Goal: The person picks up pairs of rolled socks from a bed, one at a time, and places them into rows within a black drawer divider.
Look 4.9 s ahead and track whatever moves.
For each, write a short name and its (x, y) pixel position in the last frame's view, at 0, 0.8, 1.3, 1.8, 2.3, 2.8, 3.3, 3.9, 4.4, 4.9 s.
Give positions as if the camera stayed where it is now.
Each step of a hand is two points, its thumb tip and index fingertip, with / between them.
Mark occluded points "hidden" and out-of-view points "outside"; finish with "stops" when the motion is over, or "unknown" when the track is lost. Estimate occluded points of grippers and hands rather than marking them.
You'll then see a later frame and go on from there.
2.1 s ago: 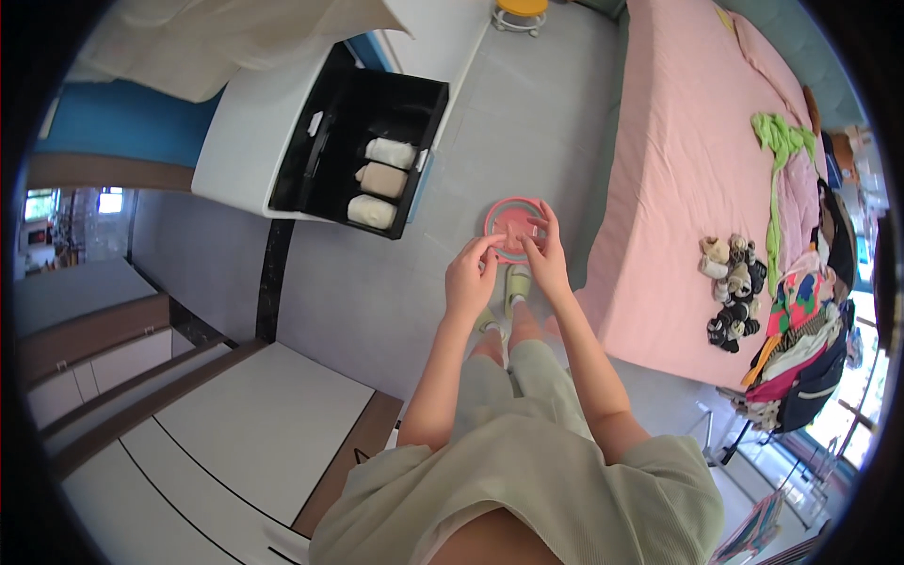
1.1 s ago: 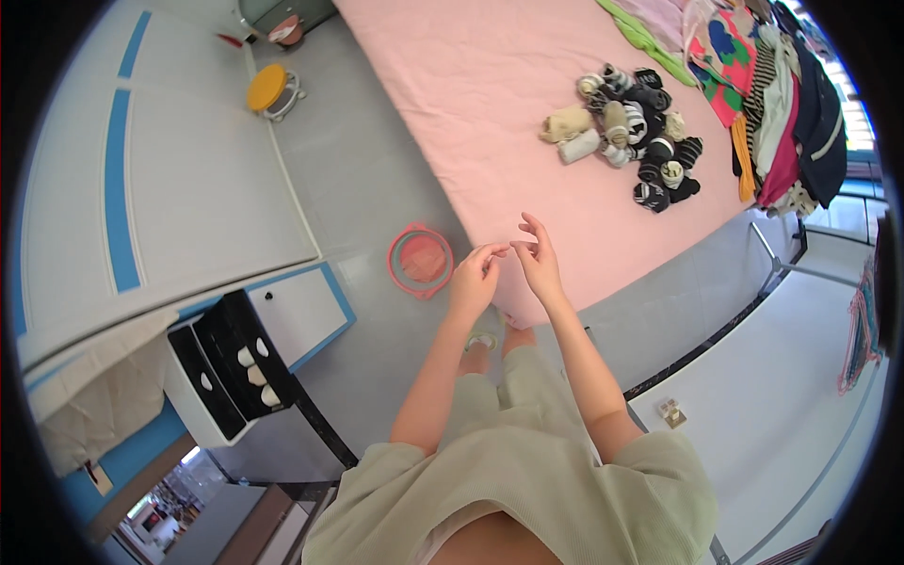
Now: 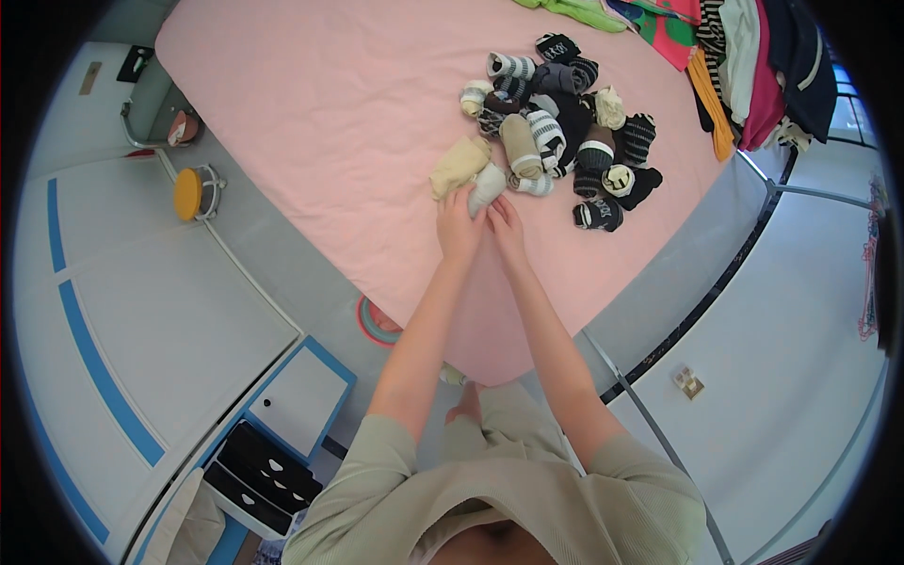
white rolled socks: (486, 188) (462, 233) (366, 312) (311, 416) (301, 476) (308, 498) (303, 497) (255, 477) (256, 461) (260, 455)
left hand: (482, 207)/(472, 187) (458, 242)/(457, 226) (363, 320)/(369, 296) (314, 414)/(316, 391) (309, 476)/(303, 458) (316, 497)/(314, 490) (312, 498)/(307, 490) (266, 476)/(261, 475) (268, 458)/(261, 463) (273, 452)/(264, 454)
right hand: (488, 209)/(496, 193) (470, 241)/(476, 221) (382, 315)/(386, 275) (324, 420)/(311, 383) (308, 477)/(296, 452) (312, 496)/(304, 473) (306, 496)/(299, 475) (259, 475)/(245, 458) (259, 453)/(246, 448) (269, 448)/(253, 442)

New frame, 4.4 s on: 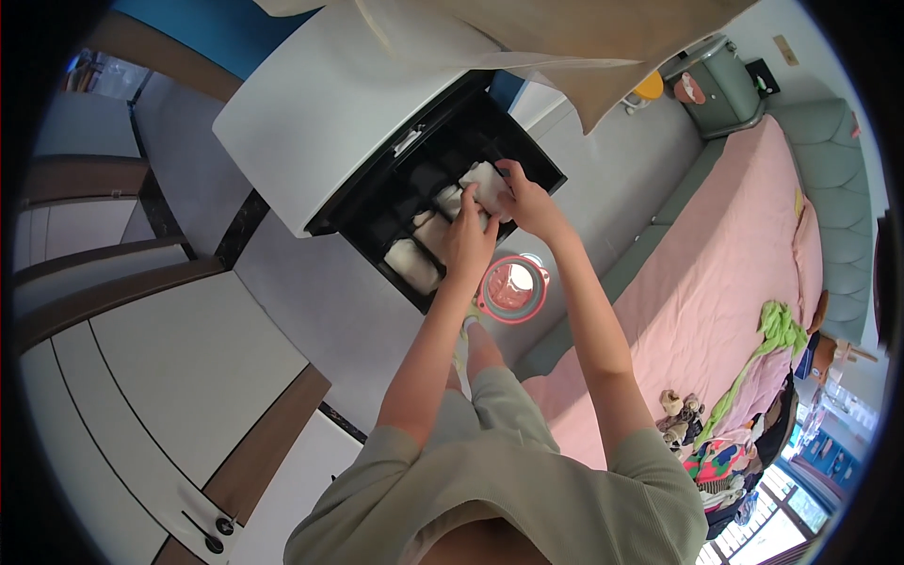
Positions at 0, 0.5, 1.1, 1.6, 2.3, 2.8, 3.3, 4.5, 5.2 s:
left hand: (494, 215)/(472, 186) (489, 218)/(471, 185) (484, 225)/(474, 196) (470, 256)/(467, 232) (480, 332)/(485, 311) (576, 363)/(585, 348) (641, 405)/(648, 396) (665, 399)/(675, 394) (675, 397)/(669, 385)
right hand: (499, 196)/(500, 164) (490, 206)/(498, 174) (496, 201)/(493, 179) (496, 247)/(497, 228) (506, 334)/(508, 318) (583, 369)/(591, 356) (638, 405)/(647, 398) (655, 398)/(654, 392) (671, 401)/(673, 392)

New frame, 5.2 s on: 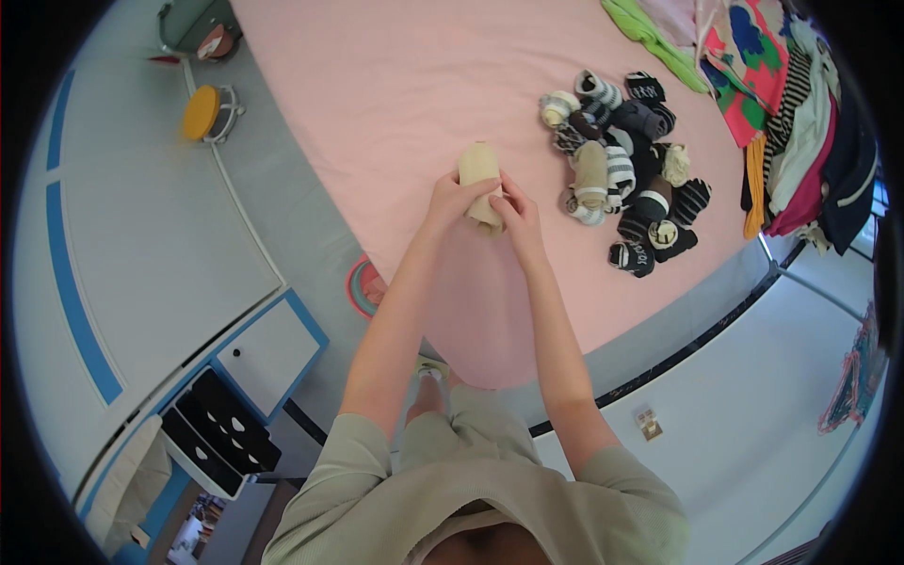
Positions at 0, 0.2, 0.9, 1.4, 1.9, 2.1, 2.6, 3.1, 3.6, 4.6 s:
pale yellow rolled socks: (480, 184) (441, 192) (243, 349) (225, 419) (225, 465) (227, 473) (226, 469) (203, 422) (201, 393) (200, 397)
left hand: (495, 182)/(483, 175) (460, 187)/(447, 171) (246, 333)/(244, 321) (221, 415)/(221, 399) (225, 462)/(224, 445) (228, 472)/(226, 455) (223, 466)/(228, 444) (208, 425)/(210, 409) (203, 393)/(215, 390) (216, 390)/(205, 393)
right hand: (494, 196)/(496, 172) (458, 209)/(458, 175) (281, 356)/(268, 335) (256, 414)/(236, 395) (238, 463)/(227, 444) (242, 475)/(232, 456) (241, 475)/(219, 454) (211, 420)/(204, 406) (201, 388)/(204, 374) (205, 387)/(195, 387)

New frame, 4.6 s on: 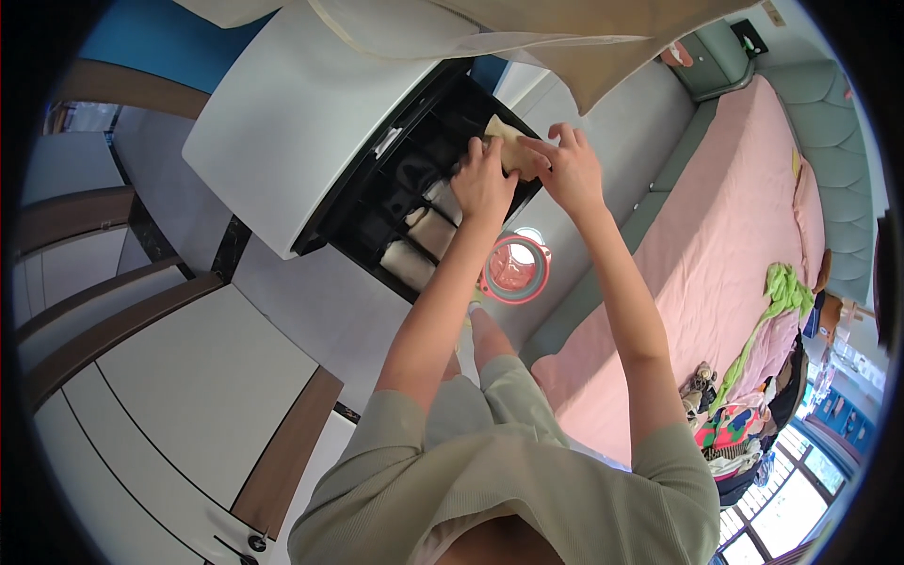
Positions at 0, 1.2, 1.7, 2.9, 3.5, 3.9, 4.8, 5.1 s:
black drawer with divider: (439, 191) (439, 191) (439, 191) (403, 169) (398, 159) stops
left hand: (513, 172)/(498, 144) (508, 269)/(512, 259) (487, 300)/(488, 275) (360, 236)/(380, 207) (414, 235)/(410, 213) (423, 304)/(423, 285) (612, 415)/(619, 408) (638, 450)/(643, 445)
right hand: (538, 164)/(527, 137) (516, 243)/(509, 229) (510, 249)/(508, 223) (444, 174)/(427, 153) (442, 185)/(428, 164) (496, 295)/(479, 274) (614, 429)/(616, 415) (630, 463)/(633, 452)

